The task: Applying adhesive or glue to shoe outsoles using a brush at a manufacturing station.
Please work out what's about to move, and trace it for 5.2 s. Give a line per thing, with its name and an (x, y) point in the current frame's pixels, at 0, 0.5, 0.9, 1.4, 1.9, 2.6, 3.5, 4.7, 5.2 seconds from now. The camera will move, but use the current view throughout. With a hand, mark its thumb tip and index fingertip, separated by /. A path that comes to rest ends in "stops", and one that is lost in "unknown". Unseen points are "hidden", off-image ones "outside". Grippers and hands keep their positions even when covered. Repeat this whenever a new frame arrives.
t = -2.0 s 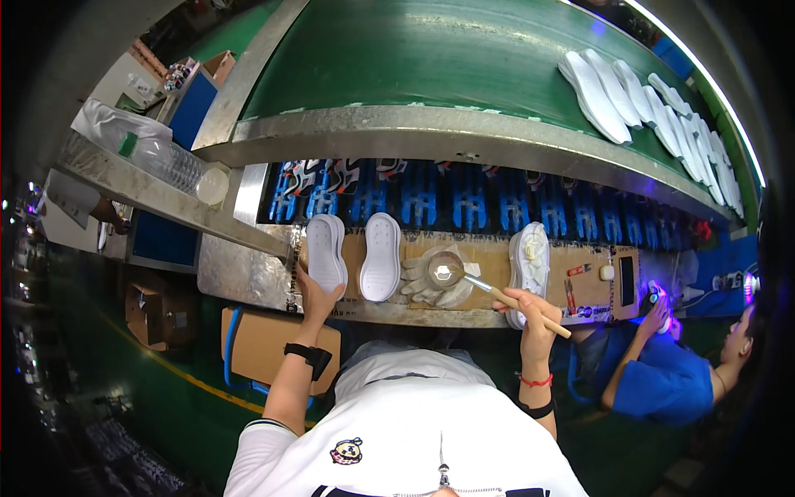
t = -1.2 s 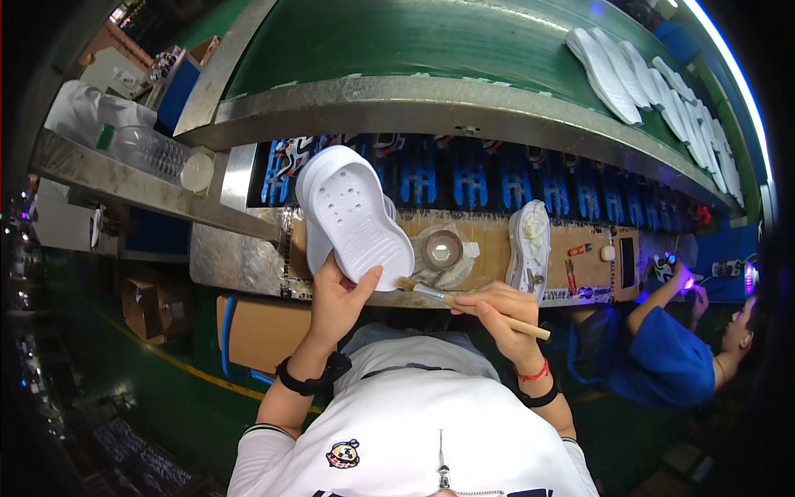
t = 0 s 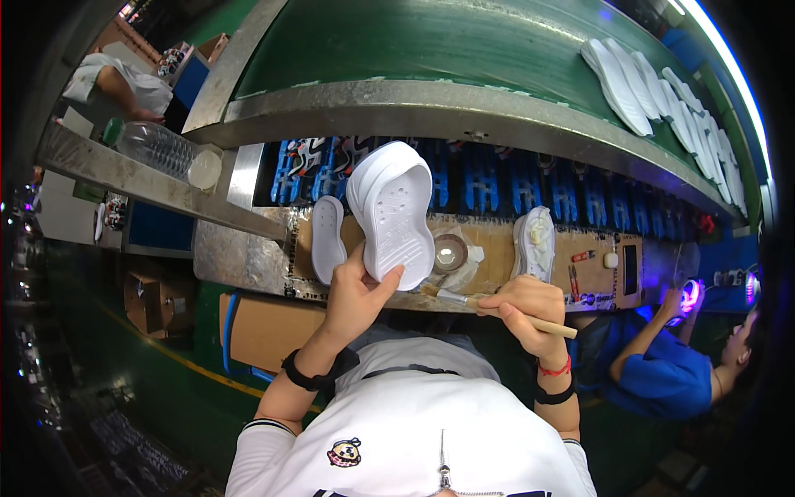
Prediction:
wooden-handled glue brush: (499, 311) (614, 317) (548, 302) (475, 269) (475, 269) (479, 300) (490, 299) (509, 298) (477, 293)
white shoe outsole: (393, 217) (579, 120) (586, 63) stops
white shoe outsole: (425, 218) (425, 218) (425, 218) (380, 239) (359, 224) (407, 196) (405, 199) (533, 36) (533, 36)
left hand: (400, 268)/(393, 244) (566, 163)/(541, 133) (477, 213)/(465, 179) (364, 268)/(354, 255) (367, 273)/(363, 247) (405, 258)/(397, 225) (402, 260)/(394, 226) (324, 255)/(305, 249) (310, 257)/(306, 248)
right hand: (503, 304)/(490, 302) (630, 332)/(618, 309) (558, 296)/(542, 286) (472, 267)/(465, 264) (474, 267)/(467, 263) (487, 295)/(474, 290) (493, 293)/(480, 288) (526, 297)/(508, 288) (489, 288)/(471, 285)

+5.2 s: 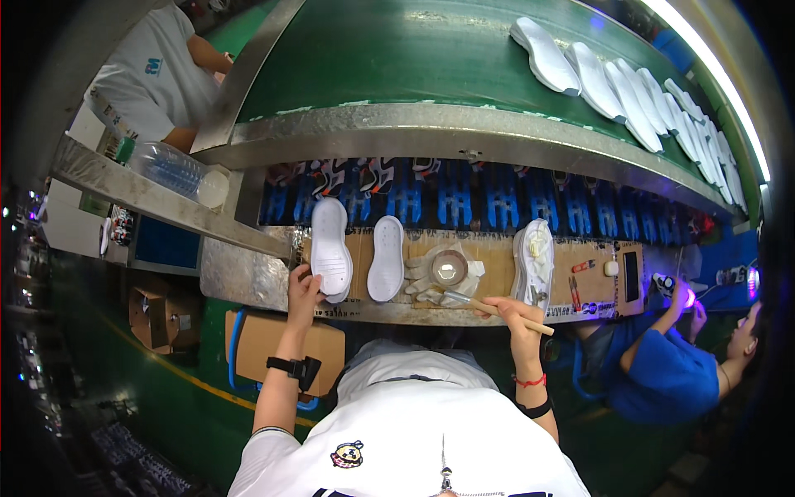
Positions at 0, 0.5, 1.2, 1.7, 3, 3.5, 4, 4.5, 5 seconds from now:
wooden-handled glue brush: (492, 309) (460, 313) (478, 313) (482, 311) (465, 283) (468, 286) (470, 316) (482, 314) (488, 314)
white shoe outsole: (330, 248) (354, 222) (367, 223) (383, 216) (513, 56) stops
white shoe outsole: (386, 258) (386, 258) hidden hidden (378, 257) (367, 241) (391, 217) (399, 219) (409, 218)
left hand: (320, 278)/(315, 268) (369, 285)/(353, 252) (374, 285)/(362, 257) (386, 281)/(374, 246) (368, 286)/(358, 275) (374, 286)/(373, 265) (395, 275)/(389, 250) (397, 278)/(390, 247) (404, 277)/(396, 244)
right hand: (504, 304)/(486, 301) (468, 309)/(454, 305) (479, 308)/(466, 304) (485, 306)/(470, 303) (457, 280)/(455, 277) (470, 283)/(462, 280) (484, 308)/(468, 306) (488, 307)/(472, 305) (495, 307)/(480, 305)

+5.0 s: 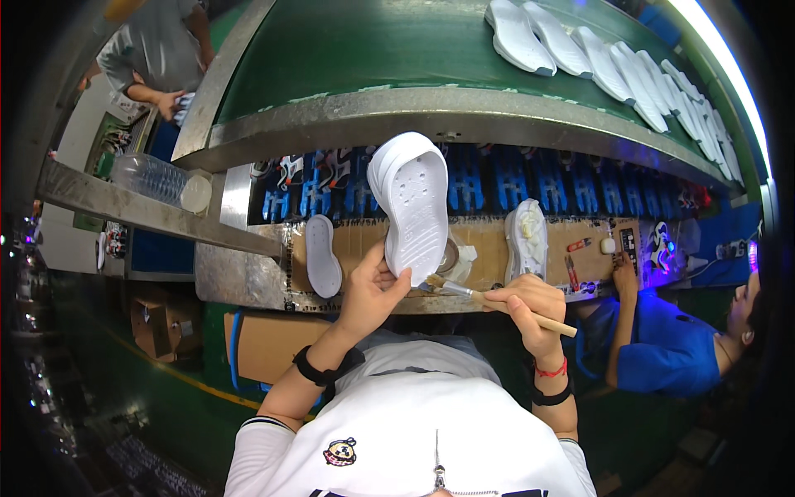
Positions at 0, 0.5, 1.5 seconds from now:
wooden-handled glue brush: (501, 306) (544, 295) (474, 301)
white shoe outsole: (411, 209) (457, 22) (463, 26)
white shoe outsole: (322, 255) (322, 255) (315, 239)
left hand: (410, 271)/(399, 237) (452, 42)/(460, 54) (333, 284)/(324, 256)
right hand: (507, 298)/(492, 297) (562, 290)/(538, 277) (490, 292)/(470, 291)

